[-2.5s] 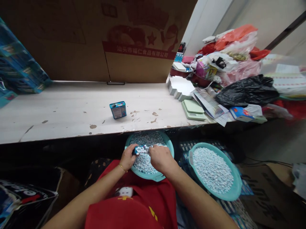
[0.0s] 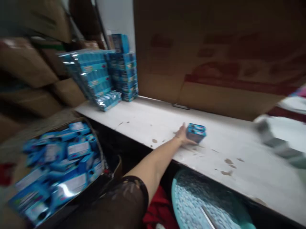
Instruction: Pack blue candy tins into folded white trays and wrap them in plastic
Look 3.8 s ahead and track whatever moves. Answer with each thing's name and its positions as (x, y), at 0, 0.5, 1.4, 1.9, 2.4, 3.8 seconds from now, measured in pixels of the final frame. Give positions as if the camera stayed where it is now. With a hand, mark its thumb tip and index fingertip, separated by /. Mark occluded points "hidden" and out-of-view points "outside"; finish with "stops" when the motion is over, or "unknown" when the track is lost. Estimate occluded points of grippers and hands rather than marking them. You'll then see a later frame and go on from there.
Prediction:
blue candy tin: hidden hidden (148, 217) (181, 193) (193, 190) (195, 190)
narrow metal scoop: hidden hidden outside (205, 214) (221, 211) (226, 213)
left hand: (197, 144)/(186, 123) (92, 160)/(87, 157) (144, 221)/(152, 208) (182, 197)/(181, 183) (195, 199)/(197, 187) (193, 196)/(192, 183)

